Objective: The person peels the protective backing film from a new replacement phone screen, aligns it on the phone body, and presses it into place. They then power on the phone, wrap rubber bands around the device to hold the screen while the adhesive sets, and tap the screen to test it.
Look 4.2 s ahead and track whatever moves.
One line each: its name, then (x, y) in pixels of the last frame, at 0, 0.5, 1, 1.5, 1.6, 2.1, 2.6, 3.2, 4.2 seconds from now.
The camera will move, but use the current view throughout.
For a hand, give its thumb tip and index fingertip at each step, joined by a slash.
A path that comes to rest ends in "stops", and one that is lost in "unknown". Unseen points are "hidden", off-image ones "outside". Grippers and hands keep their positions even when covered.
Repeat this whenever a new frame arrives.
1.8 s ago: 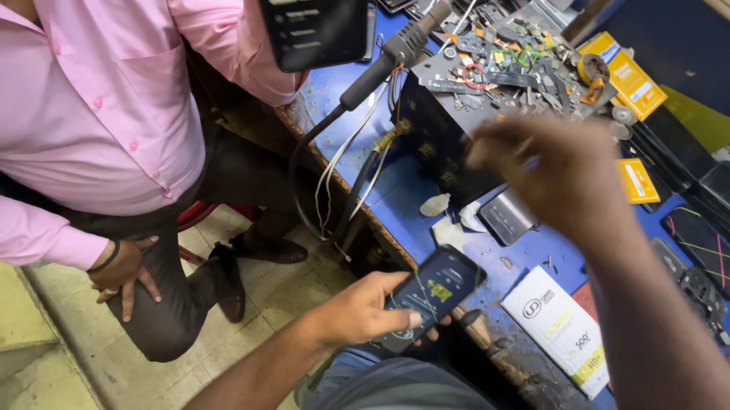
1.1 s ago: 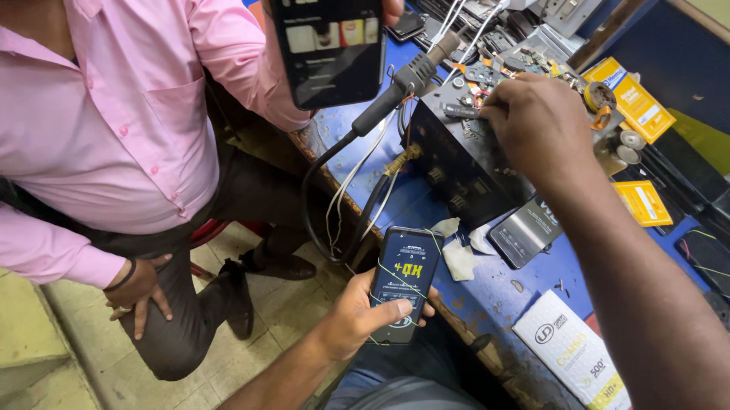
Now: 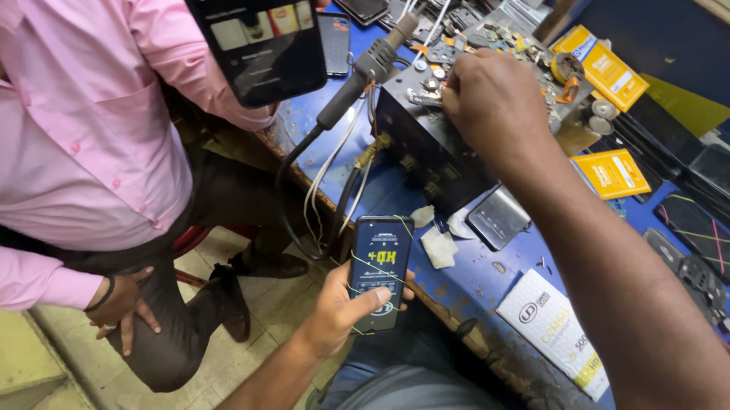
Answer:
black smartphone with HD+ printed screen: (379, 273) (376, 274) (384, 277) (415, 291) (421, 300) (473, 343) (506, 382) (523, 380) (549, 376)
red rubber band: hidden (483, 46) (520, 54) (527, 122) (512, 178) (587, 363) (563, 356) (569, 362) (607, 365)
left hand: (385, 292)/(399, 266) (378, 279)/(399, 258) (391, 282)/(412, 260) (426, 296)/(447, 266) (435, 304)/(453, 261) (480, 351)/(498, 332) (520, 372)/(511, 357) (547, 391)/(553, 345) (584, 378)/(595, 325)
right hand: (447, 92)/(459, 90) (497, 42)/(494, 58) (538, 38)/(533, 58) (550, 116)/(547, 127) (533, 175)/(529, 180) (631, 352)/(592, 367) (537, 378)/(543, 357) (551, 379)/(558, 354) (584, 364)/(592, 345)

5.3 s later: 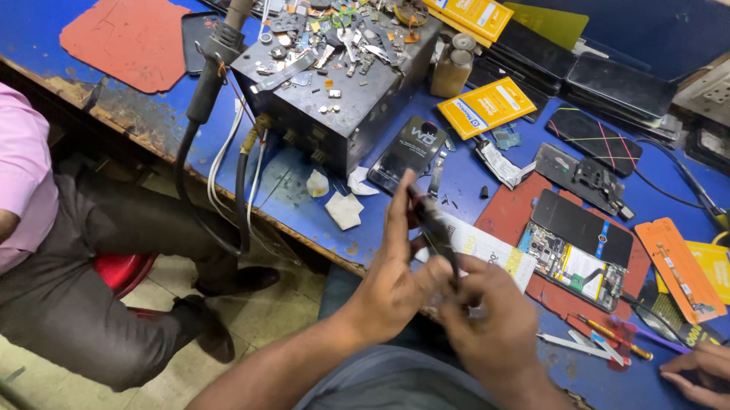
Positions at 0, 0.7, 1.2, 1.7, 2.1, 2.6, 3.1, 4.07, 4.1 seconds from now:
black smartphone with HD+ printed screen: (435, 239) (381, 241) (397, 257) (386, 236) (390, 237) (380, 223) (372, 219) (443, 262) (433, 252)
red rubber band: (422, 211) (351, 206) (367, 223) (412, 242) (384, 206) (371, 206) (363, 209) (427, 241) (420, 238)
left hand: (441, 257)/(410, 177) (381, 210)/(384, 170) (408, 242)/(415, 197) (398, 218)/(402, 187) (406, 246)/(429, 218) (403, 229)/(415, 204) (395, 224)/(406, 195) (431, 297)/(438, 258) (430, 295)/(435, 257)
right hand: (439, 293)/(461, 288) (529, 292)/(550, 290) (433, 284)/(444, 259) (409, 310)/(433, 278) (431, 298)/(440, 257) (481, 273)/(467, 263) (463, 288)/(466, 252) (442, 263)/(486, 191) (438, 267)/(479, 198)

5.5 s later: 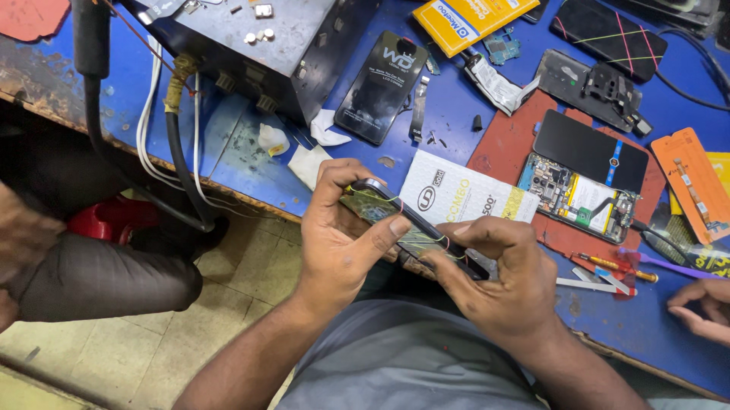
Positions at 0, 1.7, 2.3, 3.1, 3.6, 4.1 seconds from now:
black smartphone with HD+ printed screen: (413, 230) (270, 205) (318, 234) (396, 275) (400, 249) (379, 236)
red rubber band: (439, 245) (267, 211) (305, 231) (385, 269) hidden hidden
green rubber band: hidden hidden (370, 170) (477, 226) (453, 214) (417, 220)
left hand: (404, 223)/(375, 186) (272, 192)/(283, 162) (318, 220)/(342, 156) (410, 264)/(425, 236) (414, 258)/(409, 231) (375, 238)/(357, 222)

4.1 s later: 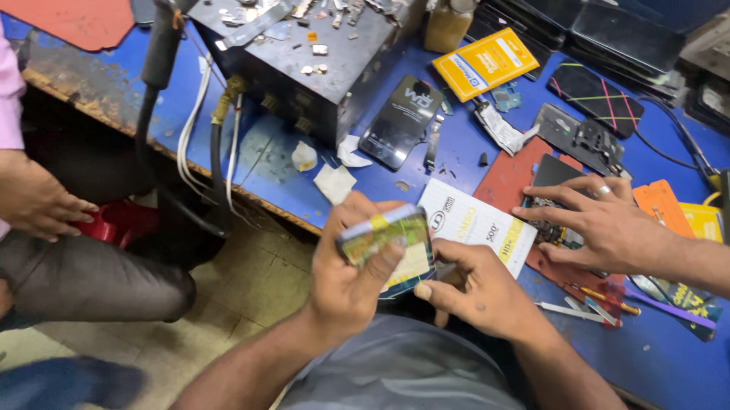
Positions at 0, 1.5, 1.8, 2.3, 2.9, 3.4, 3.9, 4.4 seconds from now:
black smartphone with HD+ printed screen: (390, 253) (387, 212) (435, 272) (447, 264) (444, 265) (460, 277) (414, 263) (439, 265)
green rubber band: (420, 245) (465, 263) (519, 224) (443, 257) (479, 255) (434, 270) (505, 241) (453, 252)
left hand: (401, 246)/(384, 231) (391, 185)/(377, 148) (447, 269)/(446, 237) (445, 277)/(440, 191) (444, 273)/(448, 261) (450, 288)/(450, 273) (425, 260)/(442, 238) (433, 277)/(446, 255)
right hand: (551, 260)/(515, 212) (503, 317)/(505, 323) (525, 242)/(514, 223) (445, 298)/(446, 234) (502, 269)/(511, 256) (459, 299)/(457, 250) (631, 208)/(608, 243) (456, 276)/(484, 241)

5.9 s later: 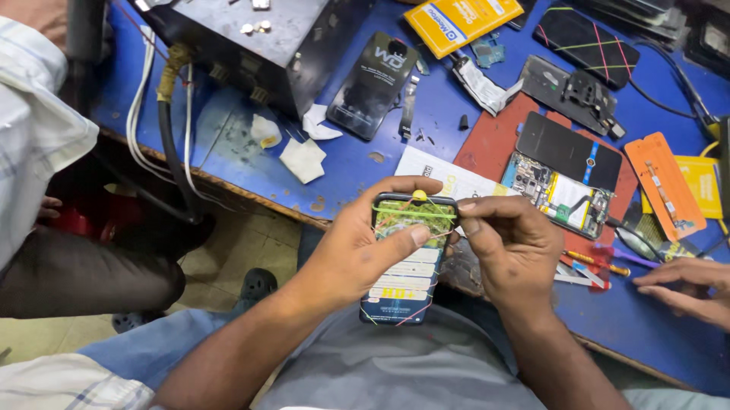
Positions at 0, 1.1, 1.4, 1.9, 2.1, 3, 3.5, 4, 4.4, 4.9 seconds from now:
black smartphone with HD+ printed screen: (407, 259) (389, 194) (418, 213) (426, 208) (425, 203) (427, 207) (449, 189) (462, 184) stops
red rubber band: (401, 279) (391, 203) (414, 217) (423, 208) (423, 202) (425, 206) (446, 184) (451, 157) stops
green rubber band: (417, 213) (369, 143) (417, 167) (427, 156) (426, 151) (428, 154) (456, 135) (470, 128) stops
left hand: (424, 234)/(436, 193) (306, 141)/(380, 109) (352, 143)/(435, 133) (364, 129)/(448, 123) (362, 125)/(444, 123) (366, 129)/(447, 125) (388, 187)/(434, 162) (420, 212)/(444, 177) (422, 225)/(439, 170) (421, 229)/(434, 165)
right hand: (469, 222)/(474, 213) (432, 278)/(416, 221) (427, 248)/(411, 220) (439, 263)/(423, 206) (439, 276)/(424, 206) (438, 278)/(427, 209) (451, 257)/(454, 183) (451, 249)/(472, 176) (463, 261)/(476, 173) (459, 263)/(474, 176)

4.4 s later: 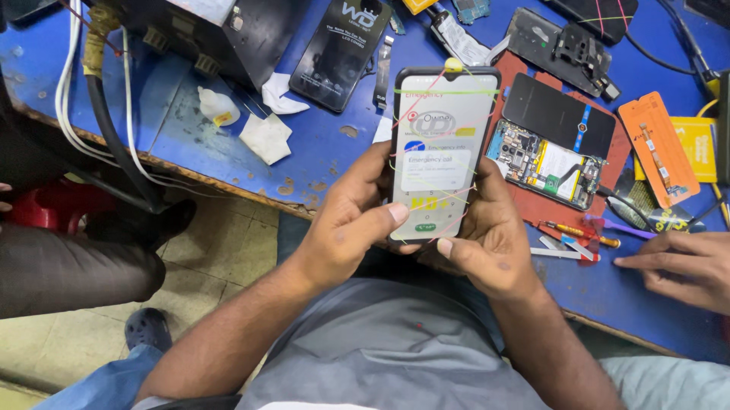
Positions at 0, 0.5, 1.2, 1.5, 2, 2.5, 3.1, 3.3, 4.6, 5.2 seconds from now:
black smartphone with HD+ printed screen: (440, 157) (437, 155) (431, 160) (430, 160) (425, 167) (404, 180) (436, 159) (439, 160) (414, 177) (400, 179)
red rubber band: (428, 128) (426, 125) (417, 129) (416, 129) (424, 175) (413, 209) (438, 158) (441, 160) (416, 170) (402, 174)
green rubber band: (447, 92) (444, 91) (436, 103) (435, 99) (430, 104) (403, 129) (446, 101) (445, 99) (415, 113) (403, 118)
left hand: (397, 207)/(417, 144) (397, 211)/(411, 138) (411, 219)/(409, 149) (400, 222)/(406, 144) (390, 212)/(403, 141) (418, 142)/(374, 84) (415, 192)/(391, 100) (405, 190)/(391, 102) (349, 141)/(441, 147) (339, 141)/(431, 144)
right hand: (445, 243)/(457, 145) (441, 245)/(455, 149) (431, 244)/(448, 157) (431, 246)/(447, 156) (437, 255)/(449, 156) (422, 260)/(428, 171) (442, 245)/(450, 153) (442, 243)/(448, 152) (437, 253)/(426, 169) (455, 218)/(473, 175)

